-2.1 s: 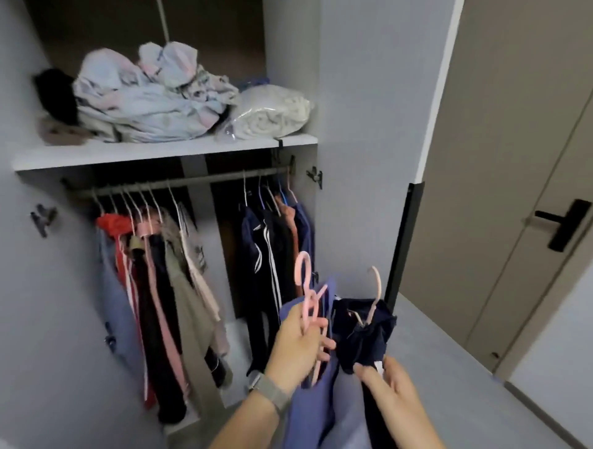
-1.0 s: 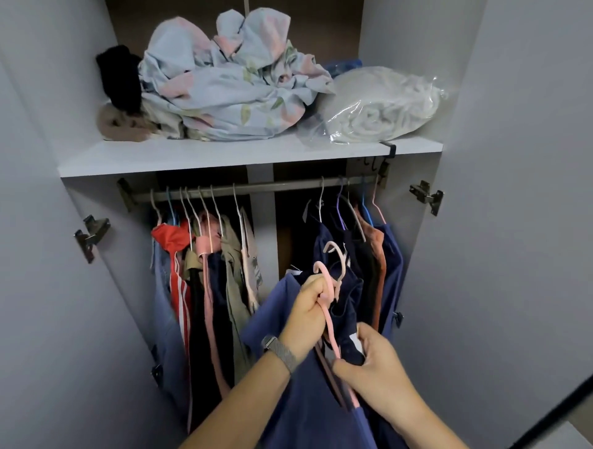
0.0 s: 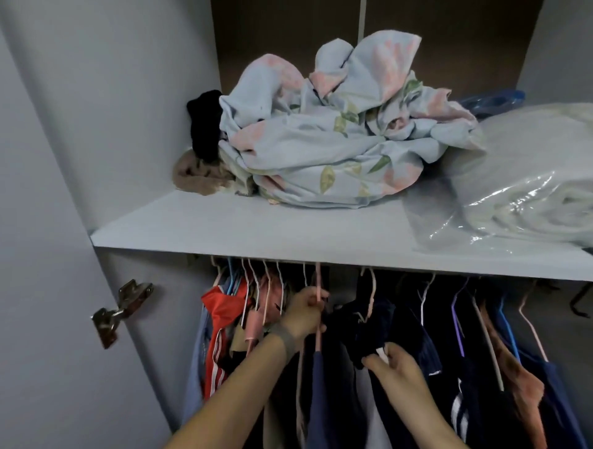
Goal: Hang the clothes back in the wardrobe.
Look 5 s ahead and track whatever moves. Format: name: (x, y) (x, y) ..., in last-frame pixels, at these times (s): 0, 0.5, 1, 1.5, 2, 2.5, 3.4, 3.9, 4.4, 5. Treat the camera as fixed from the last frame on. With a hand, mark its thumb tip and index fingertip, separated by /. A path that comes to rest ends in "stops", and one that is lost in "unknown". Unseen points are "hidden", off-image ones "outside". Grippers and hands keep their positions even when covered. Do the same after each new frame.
blue-purple shirt on pink hanger: (319, 398) (321, 379) (306, 393) (296, 393) (290, 410) hidden hidden hidden hidden hidden
navy and gray jacket on hanger: (363, 380) (377, 383) (356, 380) (330, 380) (314, 407) (318, 386) stops
left hand: (319, 303)/(329, 299) (318, 298)/(320, 298) (314, 324)/(312, 333) (288, 323)/(297, 325) (314, 317)/(308, 327) outside unknown
right hand: (363, 361)/(380, 369) (376, 357)/(390, 367) (353, 295)/(357, 304) (320, 313)/(325, 314) (336, 367)/(336, 373) outside unknown

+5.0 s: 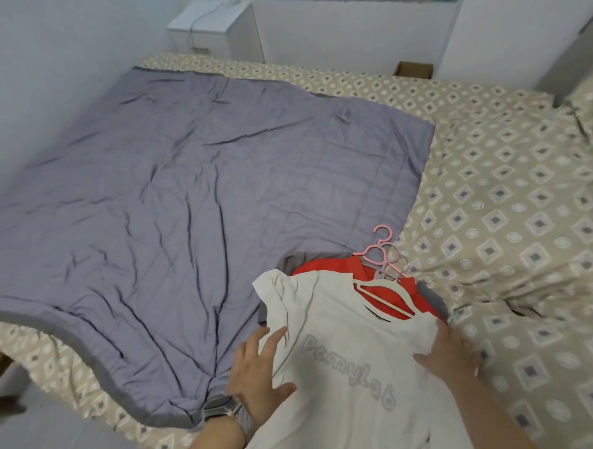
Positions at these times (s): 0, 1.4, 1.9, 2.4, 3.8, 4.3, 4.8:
white T-shirt on hanger: (352, 380) (331, 411) (187, 440) outside hidden hidden hidden
red polo shirt on hanger: (347, 269) (340, 330) outside hidden hidden hidden hidden
left hand: (300, 376)/(286, 320) (273, 363)/(271, 362) outside unknown
right hand: (409, 354)/(439, 323) (392, 319)/(403, 345) unknown

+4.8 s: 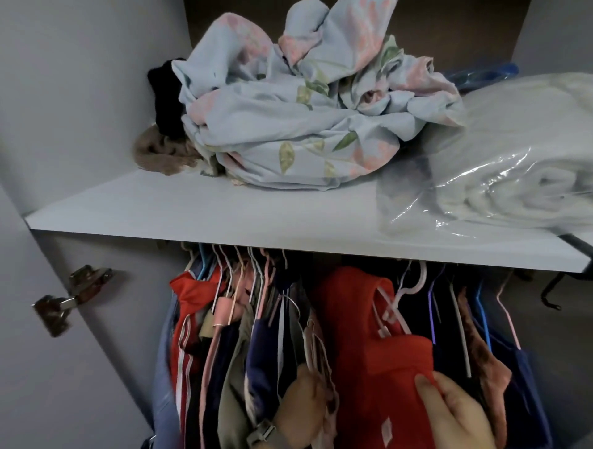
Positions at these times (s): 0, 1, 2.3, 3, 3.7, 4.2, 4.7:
white T-shirt on hanger: (320, 389) (309, 396) (310, 448) stops
red polo shirt on hanger: (380, 380) (322, 417) (290, 369) outside stops
left hand: (317, 375)/(317, 376) (291, 302)/(295, 314) (303, 334)/(310, 318) unknown
right hand: (409, 372)/(399, 380) (362, 348)/(354, 367) (348, 378)/(347, 372) unknown

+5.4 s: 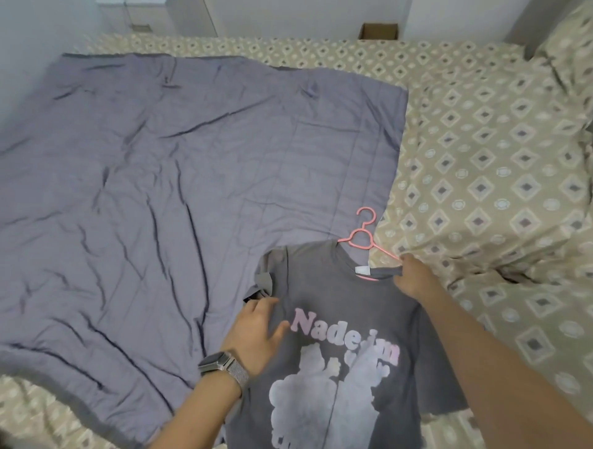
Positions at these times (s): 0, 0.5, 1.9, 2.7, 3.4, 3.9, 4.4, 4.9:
left hand: (285, 318)/(276, 294) (239, 343)/(235, 322) unknown
right hand: (396, 277)/(403, 262) (371, 280)/(376, 289) unknown

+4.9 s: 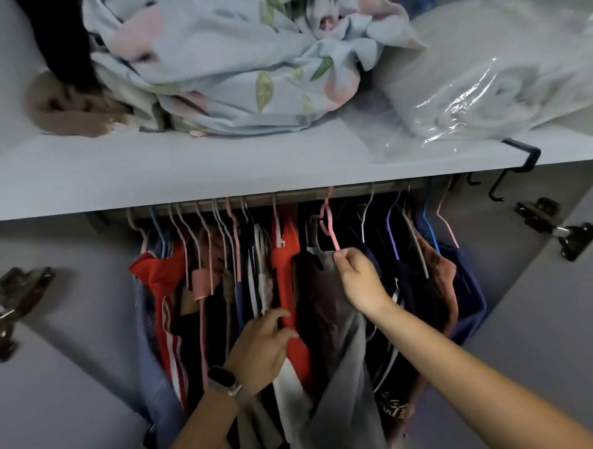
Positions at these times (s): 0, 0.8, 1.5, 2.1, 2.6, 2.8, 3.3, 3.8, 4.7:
blue-purple shirt on pink hanger: (243, 305) (243, 305) (243, 305) (243, 305) (206, 322) (221, 309) (228, 316) (235, 323) (235, 323)
white T-shirt on hanger: (287, 384) (287, 384) (307, 360) (274, 333) (218, 330) (247, 368) (250, 375) (260, 361) (260, 361)
red polo shirt on hanger: (290, 310) (291, 302) (314, 294) (308, 320) (236, 290) (265, 335) (251, 333) (261, 295) (261, 295)
gray printed T-shirt on pink hanger: (338, 356) (331, 340) (331, 340) (323, 350) (285, 314) (285, 312) (277, 323) (279, 293) (279, 293)
bunch of dark hanging jackets: (412, 305) (400, 329) (403, 313) (409, 317) (414, 322) (414, 315) (405, 316) (392, 337) (392, 337)
left hand: (283, 345)/(294, 339) (277, 332)/(287, 320) (315, 284)/(315, 251) (337, 270)/(331, 240) (265, 301)/(256, 281) (276, 265)/(276, 255) (262, 244)/(262, 218) (315, 300)/(317, 276) (468, 401)/(468, 367)
right hand: (336, 254)/(333, 267) (339, 256)/(343, 249) (345, 280)/(350, 258) (380, 248)/(388, 258) (396, 254)/(405, 261) (392, 263)/(395, 235) (387, 248)/(385, 229) (383, 284)/(374, 269) outside/(586, 425)

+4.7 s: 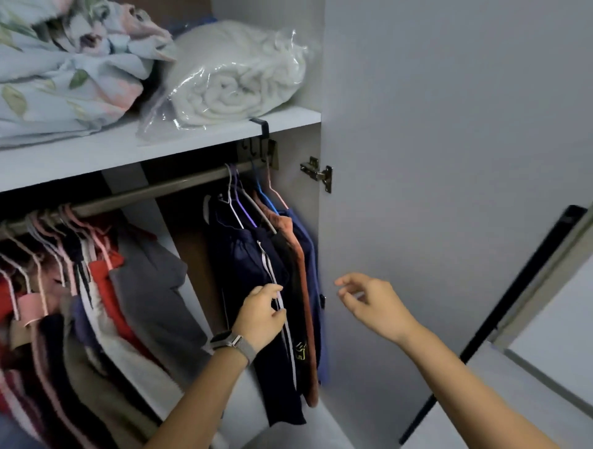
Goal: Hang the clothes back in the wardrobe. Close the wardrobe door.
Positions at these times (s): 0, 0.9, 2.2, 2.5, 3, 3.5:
wardrobe door with black handle: (445, 194) (426, 205) (205, 229) (236, 214) (252, 167) (245, 141)
left hand: (282, 306)/(282, 284) (358, 317)/(375, 306) unknown
right hand: (341, 292)/(334, 285) (493, 261)/(514, 280) outside (136, 268)/(149, 224) (230, 238)/(215, 192) (235, 238)/(208, 195)

